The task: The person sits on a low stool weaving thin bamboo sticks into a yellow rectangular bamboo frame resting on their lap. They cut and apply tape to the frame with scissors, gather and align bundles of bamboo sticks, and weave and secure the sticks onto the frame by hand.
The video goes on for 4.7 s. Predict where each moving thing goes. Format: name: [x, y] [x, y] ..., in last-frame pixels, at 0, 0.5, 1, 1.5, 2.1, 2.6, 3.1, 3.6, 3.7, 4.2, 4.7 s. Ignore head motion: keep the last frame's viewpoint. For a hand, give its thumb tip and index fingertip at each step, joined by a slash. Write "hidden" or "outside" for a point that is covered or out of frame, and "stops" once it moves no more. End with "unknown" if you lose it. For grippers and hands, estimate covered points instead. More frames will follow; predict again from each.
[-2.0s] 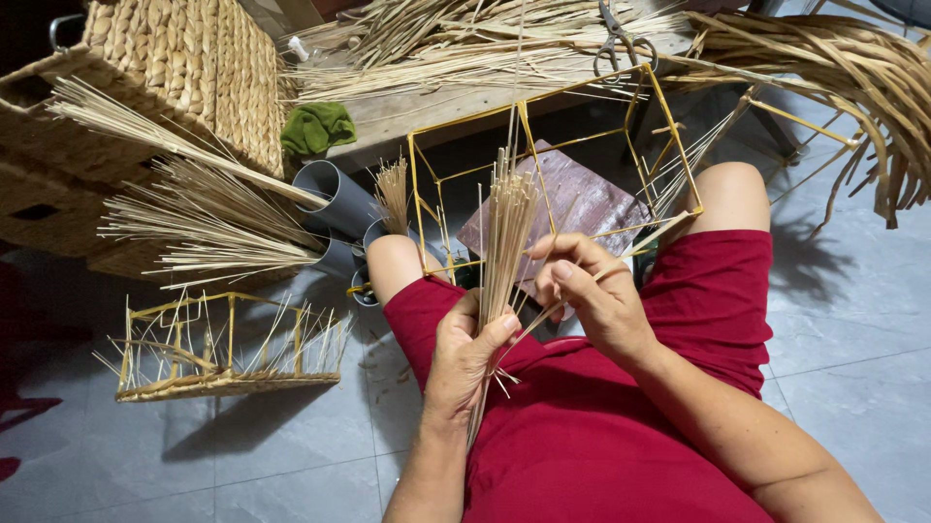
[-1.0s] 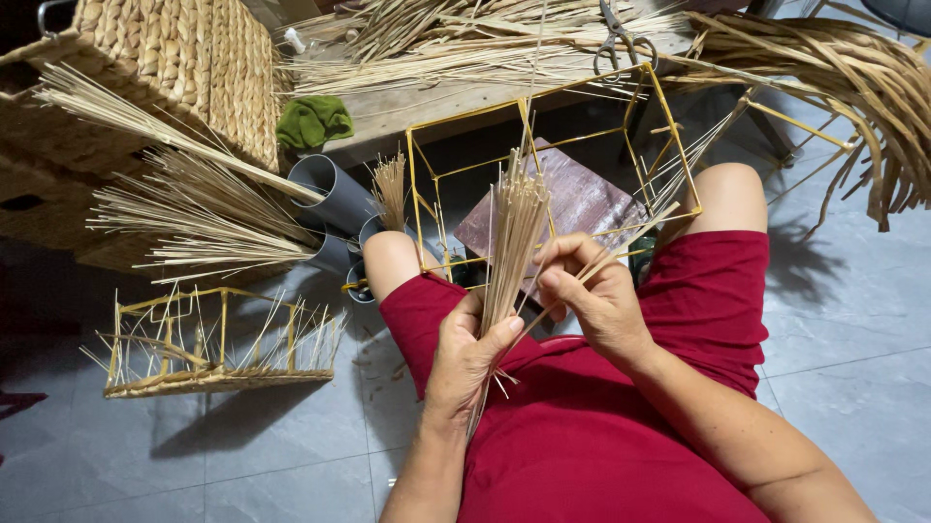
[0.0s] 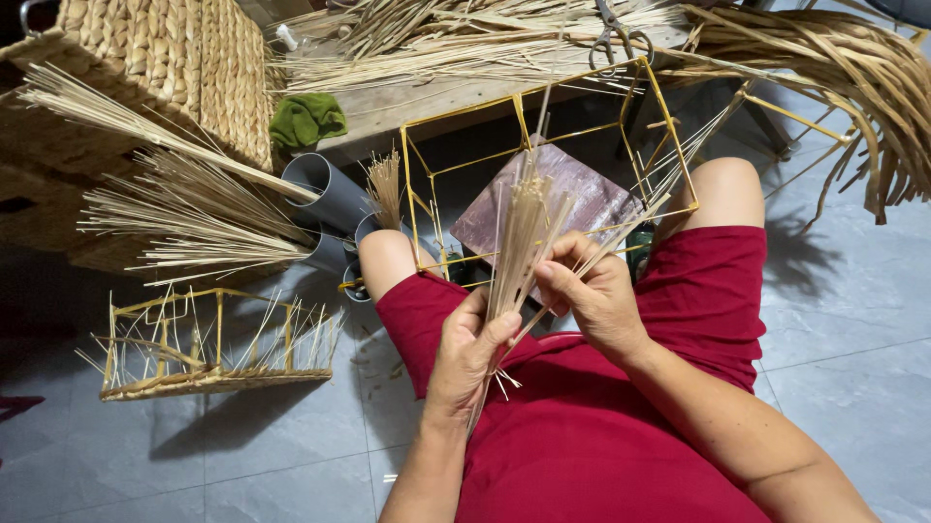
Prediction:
thick tied bundle of bamboo sticks: [505, 295] [493, 290] [489, 289] [484, 289] [486, 289] [494, 295] [502, 294] [496, 294] [499, 294] [502, 294] [491, 288]
left hand: [516, 317]/[515, 296] [503, 311]/[503, 289] [500, 310]/[497, 293] [496, 305]/[490, 296] [497, 310]/[495, 288] [507, 318]/[506, 293] [518, 318]/[514, 293] [505, 316]/[506, 291] [506, 318]/[508, 294] [510, 316]/[511, 299] [493, 306]/[502, 292]
right hand: [547, 266]/[547, 268] [543, 267]/[543, 269] [541, 268]/[542, 267] [544, 262]/[540, 249] [547, 264]/[550, 255] [545, 264]/[541, 267] [546, 262]/[542, 259] [551, 261]/[549, 250] [549, 259]/[542, 246] [551, 266]/[540, 261] [549, 260]/[551, 247]

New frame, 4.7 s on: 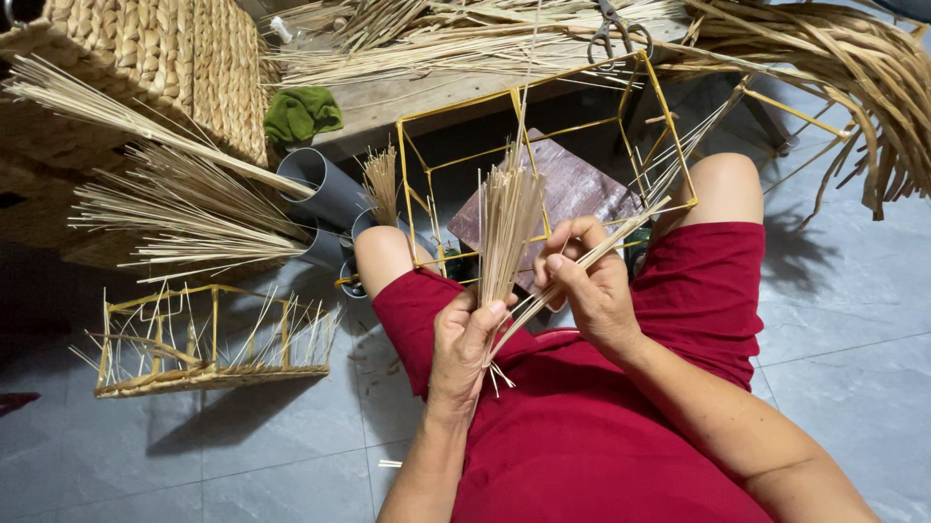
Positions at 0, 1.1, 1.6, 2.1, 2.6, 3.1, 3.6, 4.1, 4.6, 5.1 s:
right hand: [554, 258]/[555, 244] [546, 254]/[539, 250] [540, 259]/[537, 259] [547, 259]/[542, 244] [548, 260]/[548, 255] [543, 259]/[542, 258] [549, 259]/[544, 247] [542, 254]/[542, 258] [548, 253]/[549, 257] [536, 262]/[536, 259]

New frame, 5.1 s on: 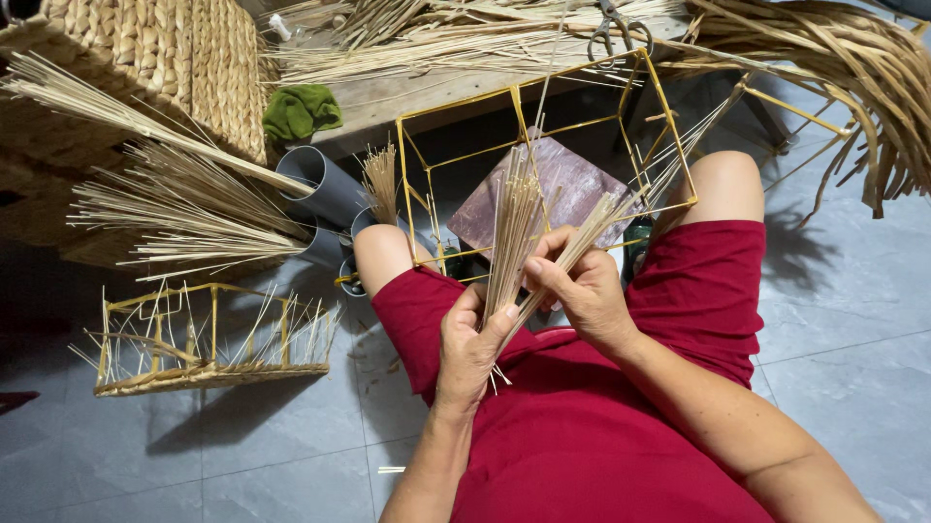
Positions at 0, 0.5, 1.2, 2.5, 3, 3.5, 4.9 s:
thick tied bundle of bamboo sticks: [502, 288] [492, 286] [489, 295] [329, 339] [11, 236] outside outside
thin bunch of long bamboo sticks: [572, 254] [572, 253] [570, 248] [647, 122] [616, 66] [596, 97] [624, 136]
left hand: [513, 308]/[511, 291] [500, 305]/[501, 288] [502, 303]/[501, 290] [334, 343]/[349, 343] outside/[31, 229] outside outside
right hand: [537, 262]/[538, 259] [540, 259]/[539, 260] [557, 242]/[543, 266] [845, 56]/[822, 77] [762, 107]/[744, 124] [757, 120]/[738, 138] [771, 134]/[742, 150]

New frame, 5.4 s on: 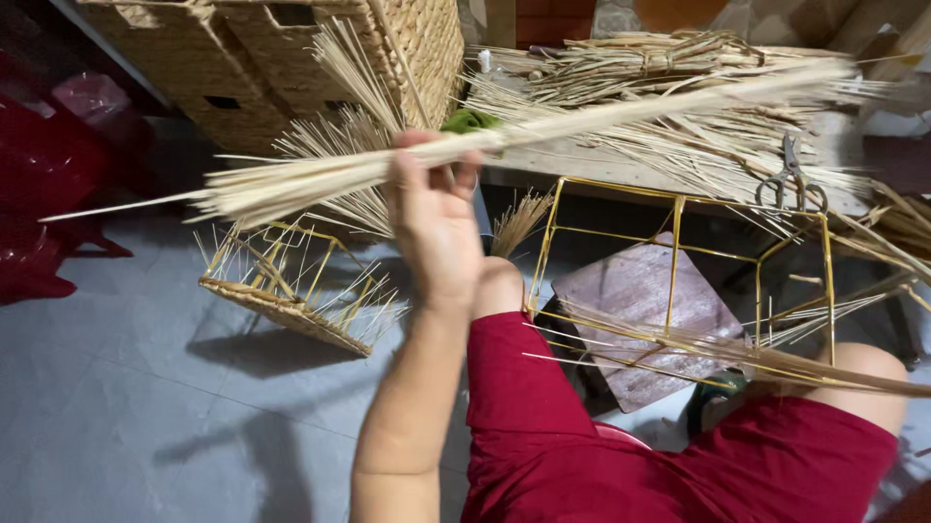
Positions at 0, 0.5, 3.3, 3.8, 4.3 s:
thick tied bundle of bamboo sticks: [502, 138] [678, 218] [415, 142] [419, 149] [417, 169]
thin bunch of long bamboo sticks: [771, 363] [742, 324] hidden hidden outside
left hand: [396, 159]/[417, 133] [584, 219]/[630, 203] [465, 166]/[450, 165] [470, 177]/[449, 171] [698, 387]/[721, 378]
right hand: [920, 345]/[865, 327] [925, 255]/[861, 243] unknown

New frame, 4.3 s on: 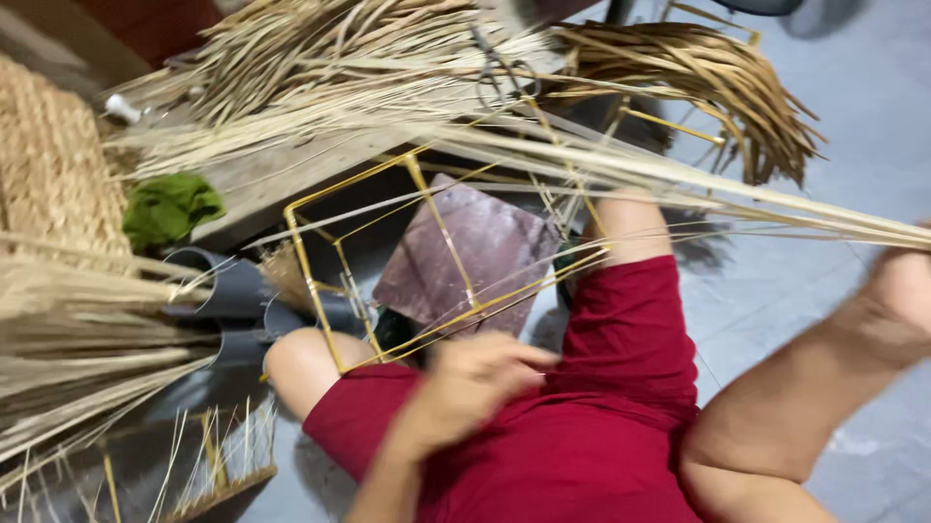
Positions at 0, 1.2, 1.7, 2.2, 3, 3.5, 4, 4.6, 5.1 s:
thin bunch of long bamboo sticks: [684, 182] [344, 243] [314, 263] [393, 230] [436, 213] [448, 214] [440, 223] [425, 231] [428, 198]
small yellow frame with a few sticks attached: [681, 116] [681, 116] [681, 116] [681, 116] [666, 117] [702, 181] [713, 199] [707, 192] [707, 192]
bundle of brown dried hyacinth stalks: [706, 73] [706, 73] [706, 73] [706, 73] [706, 73] [736, 149] [737, 164] [739, 153] [739, 153]
single dried hyacinth stalk: hidden [676, 92] [676, 92] [676, 92] [676, 92] [676, 92] [676, 92] [665, 151] [683, 112]
left hand: [511, 371]/[524, 346] [436, 260]/[471, 268] [299, 245]/[345, 244] [551, 278]/[575, 289] [574, 277]/[601, 295] [585, 286]/[610, 304] [586, 290]/[611, 308] [584, 296]/[608, 313] [568, 272]/[595, 286]
right hand: outside [641, 301]/[603, 287] [621, 362]/[600, 364] [609, 338]/[586, 333] [716, 114]/[702, 128] [709, 203]/[689, 214] [704, 245]/[709, 241] [665, 156]/[673, 154] [684, 110]/[685, 119]

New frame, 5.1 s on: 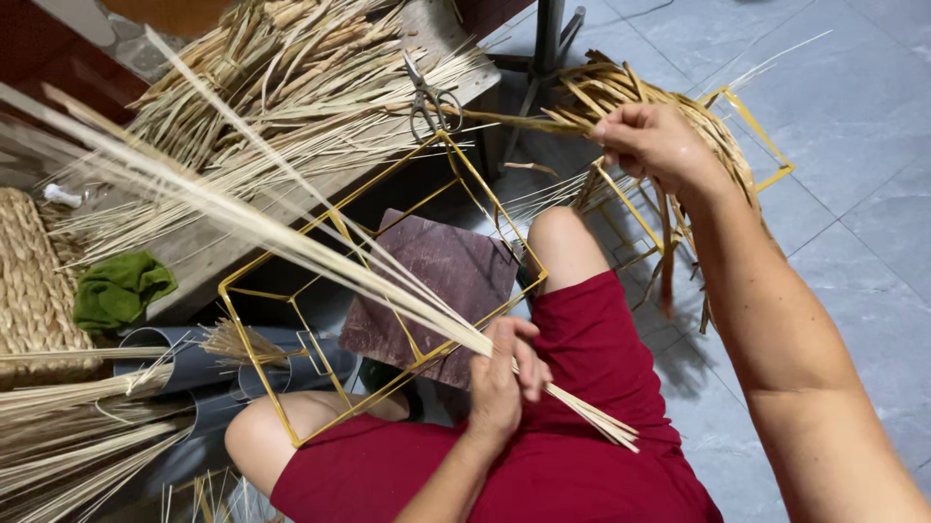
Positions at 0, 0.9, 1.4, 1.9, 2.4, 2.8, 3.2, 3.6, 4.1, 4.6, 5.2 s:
thin bunch of long bamboo sticks: [342, 269] [425, 83] [414, 75] [392, 78] [368, 101] [352, 215] [360, 230] [379, 211] [374, 210] [419, 175] [694, 155]
single dried hyacinth stalk: [599, 132] [573, 186] [649, 134] [786, 119] [834, 111] outside [737, 138] stops
left hand: [499, 322]/[530, 330] [451, 78]/[454, 85] [432, 87]/[446, 91] [412, 79]/[423, 78] [386, 94]/[412, 87] [380, 214]/[406, 212] [415, 255]/[447, 249] [446, 266]/[484, 266] [455, 277]/[492, 278] [516, 241]/[550, 245] [646, 257]/[628, 246]
right hand: [599, 131]/[603, 140] [591, 231]/[575, 215] [675, 232]/[655, 207] [792, 196]/[786, 164] [811, 175]/[812, 164] outside [730, 142]/[734, 141] [696, 158]/[681, 150] [644, 192]/[692, 133] [588, 311]/[581, 269] [734, 212]/[734, 216]

